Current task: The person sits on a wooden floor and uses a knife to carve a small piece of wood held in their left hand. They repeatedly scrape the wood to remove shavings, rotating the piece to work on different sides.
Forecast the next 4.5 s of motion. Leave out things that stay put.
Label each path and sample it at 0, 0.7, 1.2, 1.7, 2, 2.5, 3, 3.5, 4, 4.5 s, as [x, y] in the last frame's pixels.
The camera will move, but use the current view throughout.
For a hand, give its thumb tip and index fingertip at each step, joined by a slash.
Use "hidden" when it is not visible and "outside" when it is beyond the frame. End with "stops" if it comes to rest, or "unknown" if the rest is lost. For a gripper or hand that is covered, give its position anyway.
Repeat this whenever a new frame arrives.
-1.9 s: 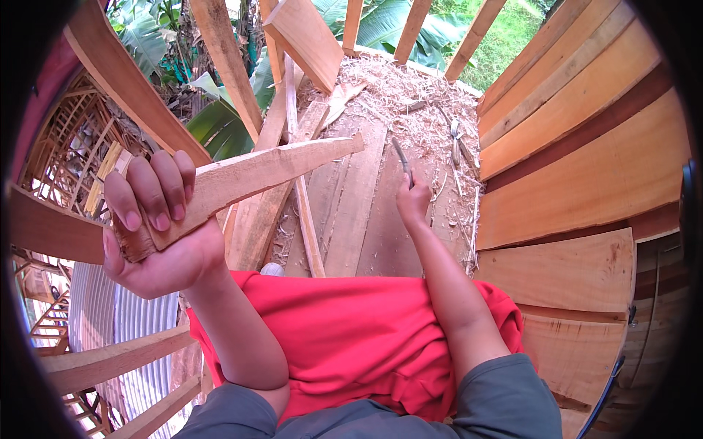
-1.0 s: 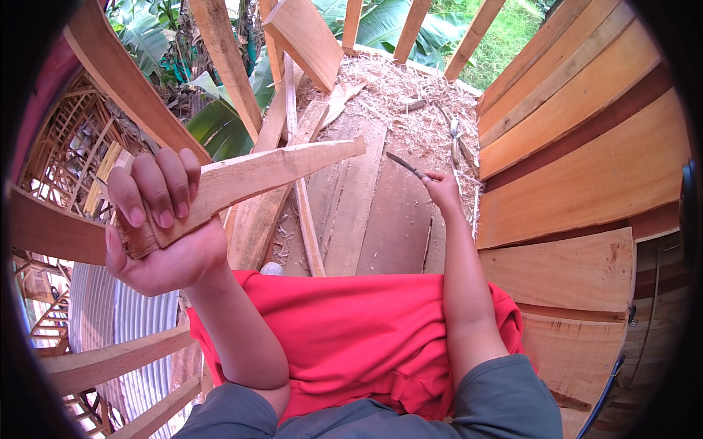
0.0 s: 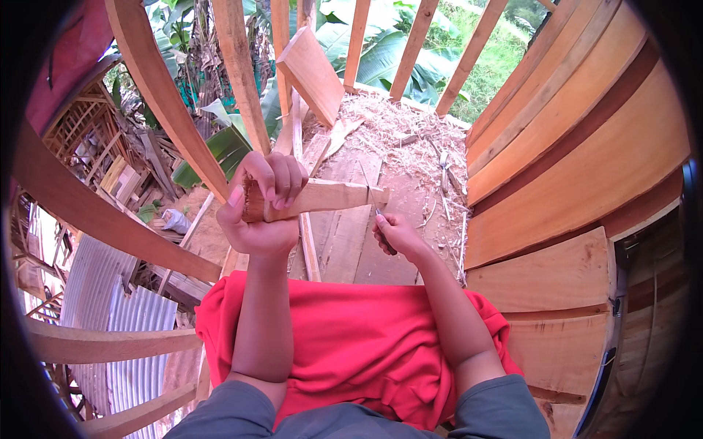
tapered wooden piece: [319, 195] [343, 195] [348, 206] [365, 202] [353, 202] [359, 202] [344, 204] [347, 197] [332, 200] [347, 199]
small knife: [375, 206] [357, 187] [341, 198] [381, 186] [362, 181] [377, 193] [354, 183] [382, 187] [361, 191] [387, 191]
left hand: [233, 191]/[264, 197] [241, 193]/[262, 199] [242, 203]/[275, 204] [258, 201]/[281, 203] [251, 203]/[274, 205] [263, 206]/[284, 205] [257, 213]/[281, 212] [250, 202]/[286, 206] [250, 212]/[281, 223] [269, 217]/[298, 236]
right hand: [379, 214]/[377, 228] [367, 199]/[370, 213] [357, 198]/[357, 210] [381, 196]/[378, 210] [370, 197]/[368, 211] [380, 195]/[379, 207] [371, 196]/[369, 210] [390, 199]/[391, 215] [378, 201]/[382, 216] [394, 201]/[397, 212]

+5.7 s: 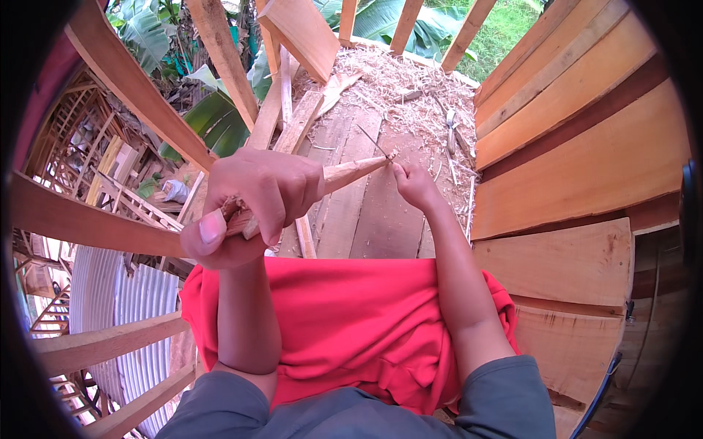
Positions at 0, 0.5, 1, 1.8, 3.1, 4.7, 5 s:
tapered wooden piece: [324, 181] [316, 180] [326, 181] [323, 183] [306, 175] [299, 168] [308, 167]
small knife: [383, 153] [378, 153] [385, 150] [389, 162] [354, 153] [360, 149] [393, 160]
left hand: [223, 228]/[269, 239] [212, 231]/[262, 241] [219, 231]/[268, 242] [208, 234]/[273, 246] [192, 214]/[237, 216] [181, 199]/[222, 209] [189, 204]/[238, 211]
right hand: [392, 169]/[396, 182] [384, 169]/[385, 180] [389, 163]/[391, 176] [393, 167]/[397, 179] [374, 165]/[376, 175] [369, 162]/[369, 172] [397, 170]/[402, 179]

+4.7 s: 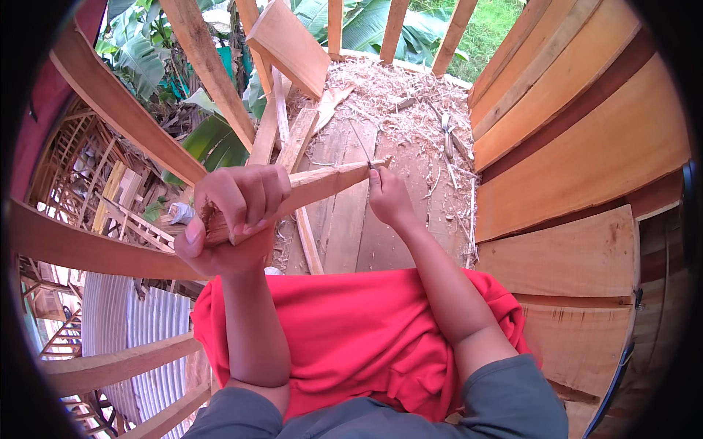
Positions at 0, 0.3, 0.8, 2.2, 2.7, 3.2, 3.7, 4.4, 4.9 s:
tapered wooden piece: [304, 188] [313, 186] [313, 181] [358, 207] [335, 194] [357, 199] [331, 201] [359, 202] [334, 199]
small knife: [368, 159] [401, 168] [379, 159] [382, 160] [380, 161] [394, 159] [367, 166] [400, 161] [379, 164]
left hand: [191, 222]/[232, 229] [199, 227]/[247, 231] [187, 206]/[240, 199] [244, 272]/[304, 268] [216, 235]/[268, 236] [232, 251]/[284, 248] [214, 244]/[267, 245] [241, 258]/[299, 259] [227, 251]/[278, 254]
right hand: [377, 171]/[379, 182] [407, 178]/[412, 187] [393, 166]/[390, 187] [396, 163]/[396, 179] [400, 165]/[403, 181] [402, 163]/[406, 178] [396, 163]/[401, 178] [411, 165]/[412, 178] [402, 161]/[403, 174]

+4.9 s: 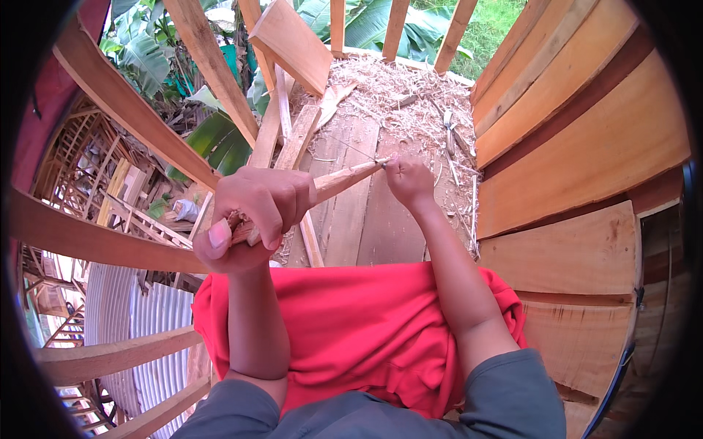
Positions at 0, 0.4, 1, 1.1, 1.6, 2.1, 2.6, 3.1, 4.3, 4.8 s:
tapered wooden piece: [320, 189] [303, 172] [309, 179] [317, 179] [311, 177] [322, 178] [315, 183] [314, 187] [325, 182] [328, 184]
small knife: [375, 160] [389, 155] [361, 159] [377, 154] [368, 155] [392, 159] [371, 163] [372, 165] [414, 167] [400, 160]
left hand: [218, 237]/[268, 243] [176, 185]/[262, 171] [161, 204]/[252, 205] [166, 201]/[255, 206] [170, 198]/[247, 199] [179, 197]/[258, 203] [172, 205]/[262, 214] [179, 203]/[262, 217] [180, 200]/[270, 210] [200, 185]/[281, 189]
right hand: [397, 157]/[399, 171] [403, 160]/[408, 176] [377, 168]/[379, 177] [386, 169]/[388, 180] [379, 165]/[380, 179] [396, 169]/[397, 179] [383, 171]/[389, 184] [387, 173]/[393, 186] [417, 167]/[422, 179] [406, 171]/[408, 189]

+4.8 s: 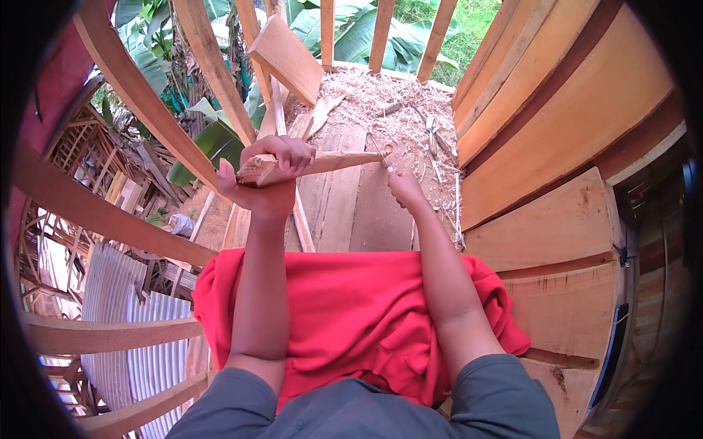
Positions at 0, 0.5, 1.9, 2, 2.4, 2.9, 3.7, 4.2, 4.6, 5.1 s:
tapered wooden piece: [316, 164] [333, 179] [332, 160] [338, 157] [329, 161] [321, 164] stops
left hand: [213, 162]/[278, 169] [242, 157]/[308, 171] [226, 173]/[291, 183] [232, 175]/[296, 184] [216, 174]/[283, 189] [214, 181]/[268, 197] [209, 181]/[272, 199] [221, 179]/[279, 195] [210, 175]/[270, 196] [211, 173]/[267, 193]

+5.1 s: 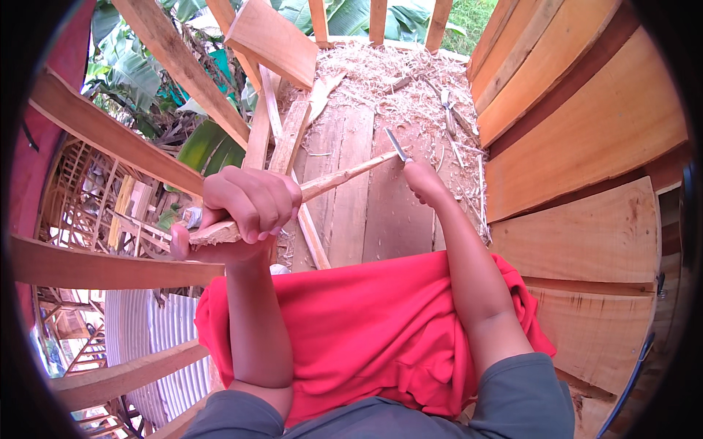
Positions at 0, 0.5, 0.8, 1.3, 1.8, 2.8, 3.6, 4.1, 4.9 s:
tapered wooden piece: [305, 191] [297, 196] [305, 197] [303, 202] [305, 204] [323, 197] [308, 194] [310, 196] [321, 193]
small knife: [401, 154] [396, 155] [393, 156] [389, 161] [386, 163] [396, 157] stops
left hand: [165, 236]/[244, 239] [158, 240]/[239, 246] [166, 242]/[242, 248] [157, 250]/[243, 252] [154, 250]/[238, 254] [178, 243]/[265, 246] [166, 237]/[245, 240] [163, 243]/[244, 241] [175, 237]/[255, 239]
right hand: [405, 164]/[404, 180] [401, 165]/[399, 182] [405, 169]/[405, 180] [405, 175]/[403, 187] [403, 179]/[402, 187] [407, 170]/[408, 183] [402, 170]/[402, 185] [404, 172]/[404, 181] [397, 163]/[399, 181]

